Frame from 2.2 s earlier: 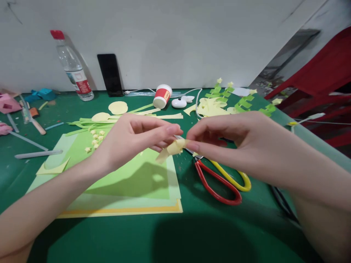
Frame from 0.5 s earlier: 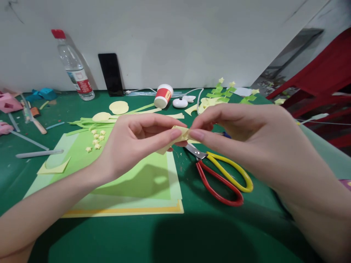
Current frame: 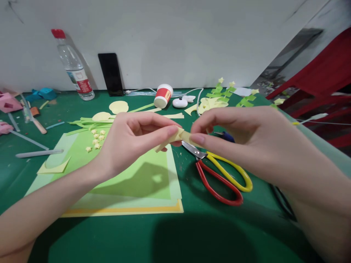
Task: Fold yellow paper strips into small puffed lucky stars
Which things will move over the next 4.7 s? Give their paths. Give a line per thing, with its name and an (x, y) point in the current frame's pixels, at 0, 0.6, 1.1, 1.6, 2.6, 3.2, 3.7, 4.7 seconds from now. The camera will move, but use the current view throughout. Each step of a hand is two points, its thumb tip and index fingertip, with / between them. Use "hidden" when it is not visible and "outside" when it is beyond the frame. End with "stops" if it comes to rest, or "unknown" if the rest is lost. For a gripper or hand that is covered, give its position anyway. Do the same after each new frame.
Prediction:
yellow paper strip: (184, 137) (186, 158) (185, 149) (184, 149) (185, 155) (190, 150) (186, 151) (191, 161)
left hand: (178, 132)/(182, 135) (183, 147)/(180, 138) (186, 145)/(182, 145) (183, 142)/(189, 147) (178, 136)/(177, 153) (182, 133)/(179, 135) (184, 137)/(180, 141) (193, 166)/(200, 144)
right hand: (188, 139)/(193, 148) (180, 143)/(182, 152) (184, 131)/(190, 143) (192, 126)/(196, 149) (183, 140)/(188, 162) (187, 141)/(200, 154) (190, 136)/(193, 147) (184, 155)/(193, 159)

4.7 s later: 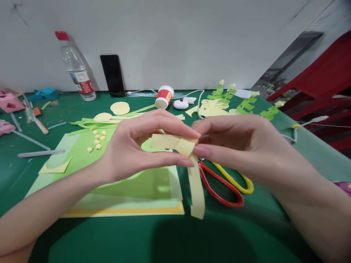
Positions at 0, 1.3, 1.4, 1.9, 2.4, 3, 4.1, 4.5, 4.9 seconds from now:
yellow paper strip: (193, 162) (189, 152) (186, 150) (184, 151) (182, 150) (186, 152) (192, 155) (195, 157) (186, 153)
left hand: (195, 167)/(202, 145) (184, 141)/(190, 133) (183, 141)/(190, 134) (184, 140)/(193, 134) (183, 133)/(187, 134) (184, 139)/(190, 140) (183, 135)/(195, 129) (185, 151)/(196, 131) (183, 143)/(198, 127)
right hand: (186, 156)/(195, 160) (190, 136)/(188, 141) (190, 135)/(191, 138) (191, 136)/(194, 141) (187, 144)/(188, 150) (186, 146)/(194, 150) (186, 141)/(191, 149) (187, 141)/(189, 149) (187, 138)/(186, 146)

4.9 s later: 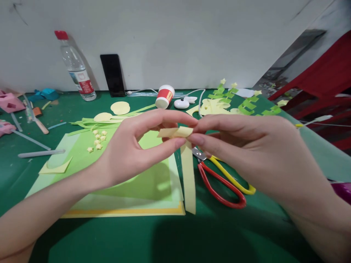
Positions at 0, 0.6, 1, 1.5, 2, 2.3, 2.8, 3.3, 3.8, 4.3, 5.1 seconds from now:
yellow paper strip: (187, 154) (190, 151) (190, 152) (188, 152) (189, 146) (186, 139) (183, 141) (180, 138) (180, 137) (182, 134) (182, 138)
left hand: (184, 143)/(200, 128) (182, 135)/(191, 128) (185, 133)/(190, 128) (181, 137)/(191, 133) (186, 152)/(200, 127) (188, 152)/(198, 127) (188, 152)/(194, 134) (185, 152)/(193, 131) (185, 155)/(192, 132) (191, 144)/(193, 128) (184, 131)/(191, 129)
right hand: (188, 139)/(187, 147) (189, 145)/(193, 155) (189, 145)/(193, 157) (187, 150)/(194, 162) (189, 146)/(196, 158) (195, 139)/(200, 143) (191, 139)/(189, 142) (191, 146)/(187, 149) (194, 148)/(189, 150) (190, 138)/(190, 143) (188, 147)/(190, 142)

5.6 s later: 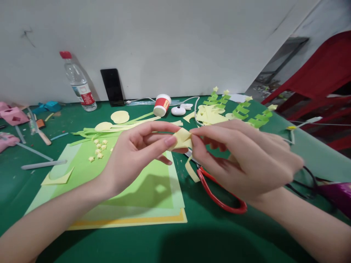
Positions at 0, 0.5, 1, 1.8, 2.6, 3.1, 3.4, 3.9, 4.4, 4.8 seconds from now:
yellow paper strip: (183, 141) (190, 171) (188, 149) (185, 146) (185, 136) (179, 152) (182, 174) (161, 180) (183, 169) (179, 170)
left hand: (176, 139)/(182, 133) (180, 143)/(179, 137) (185, 158)/(179, 157) (180, 151)/(186, 143) (182, 145)/(187, 157) (188, 169)/(199, 190) (181, 192)/(183, 168) (174, 145)/(175, 145) (165, 139)/(173, 138) (177, 150)/(185, 148)
right hand: (195, 135)/(192, 142) (187, 141)/(182, 144) (191, 132)/(192, 140) (186, 140)/(185, 142) (201, 124)/(200, 128) (243, 88)/(251, 100) (204, 118)/(205, 124) (172, 156)/(168, 161) (181, 141)/(185, 137) (183, 144)/(191, 140)

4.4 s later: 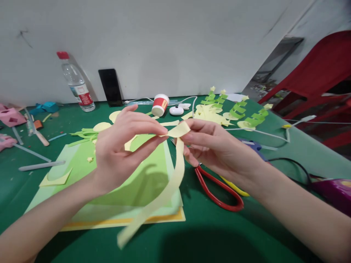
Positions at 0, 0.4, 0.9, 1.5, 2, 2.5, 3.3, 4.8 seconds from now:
yellow paper strip: (179, 168) (176, 168) (157, 162) (151, 161) (155, 161) (152, 163) (176, 145) (197, 168)
left hand: (162, 139)/(169, 138) (173, 149)/(181, 148) (173, 140)/(175, 142) (170, 140)/(173, 145) (170, 143)/(171, 150) (168, 142)/(166, 148) (176, 156)/(180, 148) (179, 154)/(182, 150)
right hand: (178, 140)/(182, 137) (179, 144)/(187, 140) (174, 144)/(181, 141) (180, 150)/(187, 158) (183, 156)/(193, 163) (171, 160)/(174, 151) (174, 153)/(184, 152) (185, 154)/(199, 166)

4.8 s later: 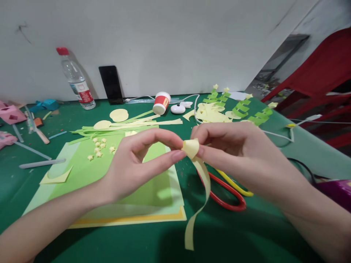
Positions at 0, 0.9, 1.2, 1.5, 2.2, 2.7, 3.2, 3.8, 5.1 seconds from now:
yellow paper strip: (201, 168) (194, 175) (191, 172) (197, 169) (198, 168) (193, 162) (192, 164) (195, 168) (186, 159)
left hand: (182, 153)/(186, 149) (177, 151)/(185, 148) (171, 150)/(180, 142) (169, 149)/(182, 139) (178, 155)/(188, 148) (176, 153)/(182, 148) (183, 158)/(187, 151) (181, 158)/(183, 158) (176, 152)/(180, 152)
right hand: (188, 154)/(203, 166) (180, 157)/(194, 165) (180, 157)/(182, 162) (182, 157)/(187, 160) (180, 155)/(186, 158) (180, 155)/(189, 161) (182, 157)/(188, 164) (180, 157)/(185, 166) (185, 158)/(191, 166)

